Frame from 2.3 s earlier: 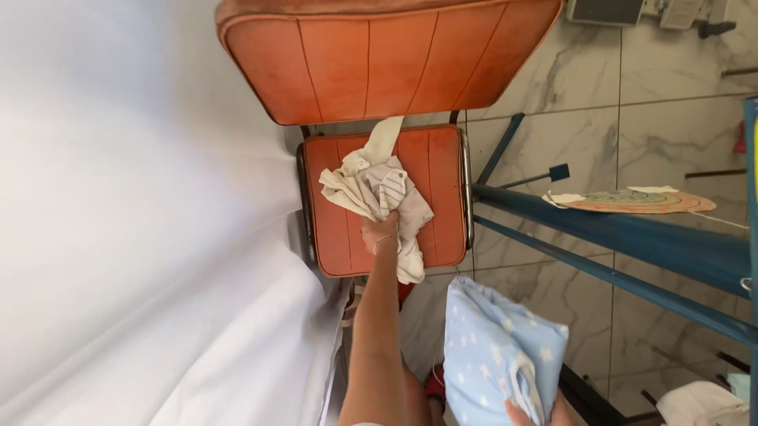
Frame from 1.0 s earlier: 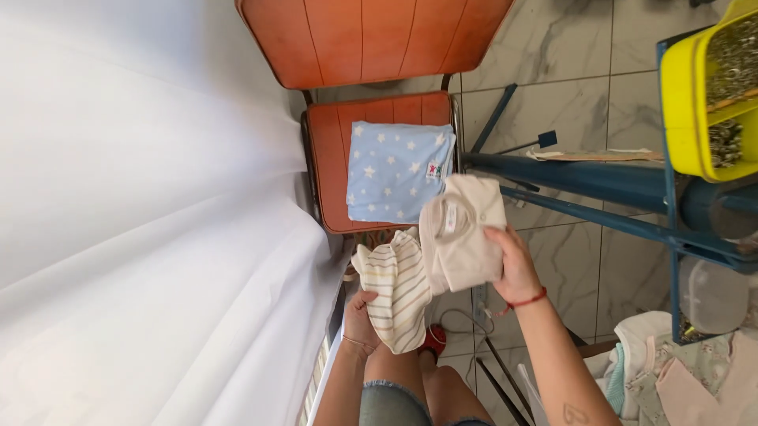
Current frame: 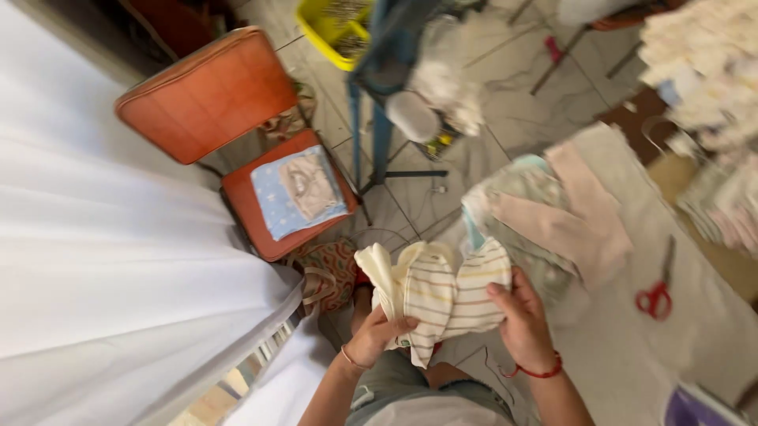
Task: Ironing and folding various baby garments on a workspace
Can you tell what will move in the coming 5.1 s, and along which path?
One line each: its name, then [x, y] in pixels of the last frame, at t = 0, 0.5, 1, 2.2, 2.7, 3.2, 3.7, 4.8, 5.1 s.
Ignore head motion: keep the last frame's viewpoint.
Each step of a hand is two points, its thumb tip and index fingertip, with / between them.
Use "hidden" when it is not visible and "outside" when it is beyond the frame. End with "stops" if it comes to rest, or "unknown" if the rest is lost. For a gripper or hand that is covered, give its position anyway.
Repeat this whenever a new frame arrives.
striped baby bib: [450, 296] [690, 307] [690, 288] [757, 397] [748, 366] outside stops
cream Winnie the Pooh romper: [385, 275] [542, 241] stops
purple and white iron: [705, 409] [705, 409] [705, 409] [717, 376] [619, 397] [601, 383] [590, 334] [688, 359] [682, 400]
left hand: [415, 322]/[423, 306] [539, 235]/[531, 221] [611, 241]/[582, 221] [601, 326]/[586, 309] [610, 309]/[609, 295] [613, 290]/[619, 282] [616, 278]/[625, 270] [725, 305]/[726, 291] [648, 331]/[649, 325]
right hand: [489, 287]/[485, 274] [626, 295]/[636, 277] [656, 271]/[669, 271] [757, 389]/outside [685, 415]/[700, 415] [652, 388]/[669, 395] [632, 340]/[651, 351] [737, 362]/[727, 377] [724, 400]/[713, 415]

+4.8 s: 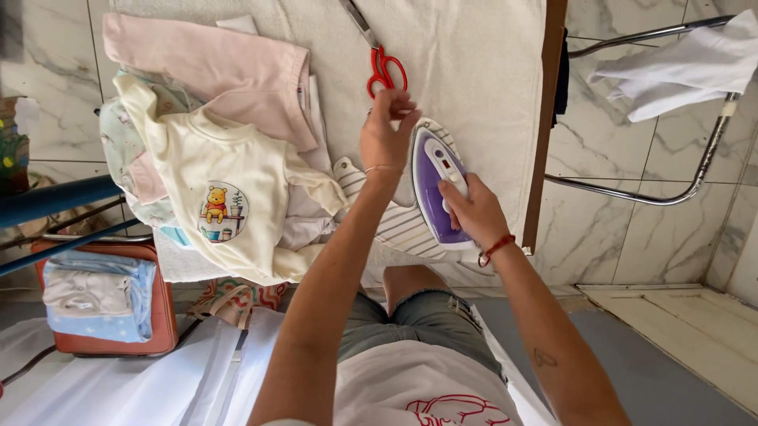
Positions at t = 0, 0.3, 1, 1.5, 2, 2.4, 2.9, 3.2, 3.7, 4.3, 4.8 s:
striped baby bib: [403, 227] [403, 227] [403, 227] [375, 267] [330, 313] outside [57, 381] [32, 389] [55, 372] [74, 406] outside
purple and white iron: [441, 183] [455, 224] [534, 92] [537, 130] stops
left hand: [416, 116]/[403, 103] [368, 211]/[362, 206] [333, 178]/[326, 163] [347, 179]/[337, 175] [335, 231]/[330, 220] [173, 420]/[192, 389] [267, 186]/[266, 171] [245, 193]/[248, 179] [243, 213]/[240, 185] [243, 249]/[237, 260] [280, 304]/[273, 320]
right hand: [438, 187]/[449, 201] [458, 223]/[468, 234] [512, 142]/[550, 105] [464, 192]/[480, 181] [409, 179]/[413, 163] [340, 362]/[328, 371] [247, 196]/[253, 180] [245, 200]/[245, 180] [245, 198]/[244, 187] [268, 203]/[269, 193] [333, 250]/[331, 244]

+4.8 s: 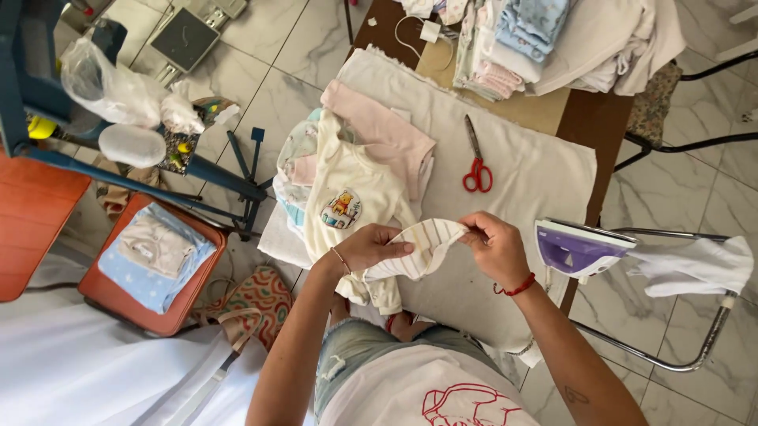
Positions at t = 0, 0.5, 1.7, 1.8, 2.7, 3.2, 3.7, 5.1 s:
striped baby bib: [419, 250] [413, 271] [379, 256] [375, 260] outside [522, 6] hidden hidden
cream Winnie the Pooh romper: [349, 201] [349, 201] [349, 201] [349, 201] [349, 201] [346, 197] [377, 227] [517, 237]
left hand: [414, 248]/[400, 259] [398, 241]/[410, 238] [341, 272]/[354, 229] [347, 275]/[357, 247] [394, 24]/[388, 22] [330, 165]/[319, 165] [331, 232]/[342, 207] [466, 184]/[453, 183]
right hand: [457, 232]/[458, 227] [484, 243]/[443, 238] [435, 293]/[444, 260] [426, 297]/[432, 272] [549, 33]/[559, 34] [384, 184]/[394, 174] [453, 249]/[470, 240] [586, 223]/[579, 218]

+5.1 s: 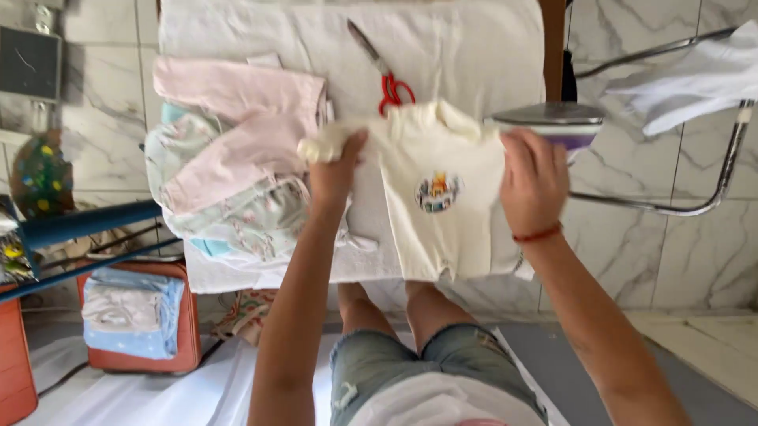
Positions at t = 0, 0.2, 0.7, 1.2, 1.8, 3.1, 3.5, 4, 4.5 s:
cream Winnie the Pooh romper: [437, 193] [433, 191] [434, 202] [433, 202] [420, 182] [436, 198] stops
purple and white iron: [554, 128] [554, 128] [554, 128] [547, 132] [439, 212] [478, 190] [473, 206] [509, 237] [601, 82]
left hand: [362, 137]/[351, 139] [376, 171]/[340, 154] [405, 275]/[389, 280] [394, 281]/[387, 288] [392, 283]/[388, 286] [388, 292]/[383, 294] [420, 205]/[413, 178] [437, 207]/[435, 176] [371, 180]/[372, 165]
right hand: [514, 145]/[503, 141] [501, 183]/[496, 180] [486, 261]/[493, 258] [539, 166]/[555, 159] [439, 228]/[456, 215] [465, 199]/[486, 202] [478, 209]/[476, 219] [514, 240]/[514, 249] [570, 123]/[607, 79]

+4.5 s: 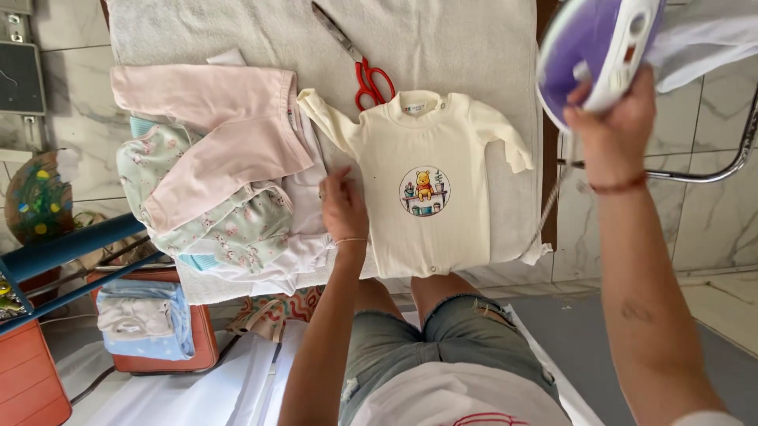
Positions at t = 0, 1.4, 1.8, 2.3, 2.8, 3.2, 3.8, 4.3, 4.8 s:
cream Winnie the Pooh romper: [424, 191] [448, 252] [480, 187] [429, 227] [429, 212] [426, 202] stops
purple and white iron: [598, 57] [531, 55] [531, 55] [531, 55] [531, 55] [531, 55] [531, 55] [531, 55] [540, 53]
red-handled scissors: [361, 63] [361, 63] [361, 63] [361, 63] [361, 63] [361, 63] [361, 63] [318, 36] [296, 15]
left hand: [352, 183]/[352, 167] [375, 264]/[389, 253] [70, 404]/[84, 357] [339, 327]/[356, 334] [335, 313]/[342, 305] [420, 278]/[411, 265] [346, 179]/[354, 170] [316, 24]/[320, 26] [383, 83]/[374, 62]
right hand: [563, 109]/[603, 55] [527, 219]/[496, 206] outside [512, 307]/[510, 295] [505, 291]/[508, 278] [481, 254]/[481, 243] [480, 154]/[483, 147] [465, 179]/[467, 172] [523, 78]/[549, 68]

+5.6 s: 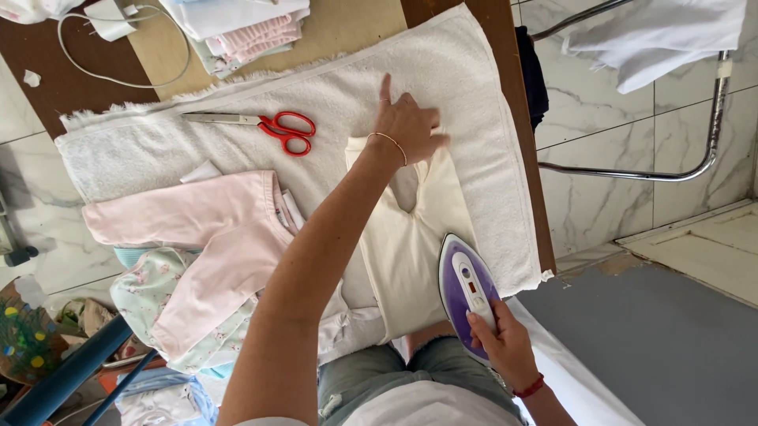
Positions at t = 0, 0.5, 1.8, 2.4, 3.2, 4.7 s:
cream Winnie the Pooh romper: [415, 248] [409, 245] [416, 232] [409, 224] [428, 229] [454, 276]
purple and white iron: [469, 296] [455, 219] [456, 277] [432, 279] [397, 270] [526, 165]
left hand: [444, 131]/[431, 134] [428, 100]/[427, 111] [378, 125]/[358, 117] [363, 141]/[356, 135] [350, 114]/[336, 115] [443, 184]/[461, 165]
right hand: [471, 316]/[473, 309] [463, 235]/[465, 234] [456, 296]/[459, 291] [432, 292]/[434, 297] [394, 288]/[401, 283] [532, 274]/[542, 261]

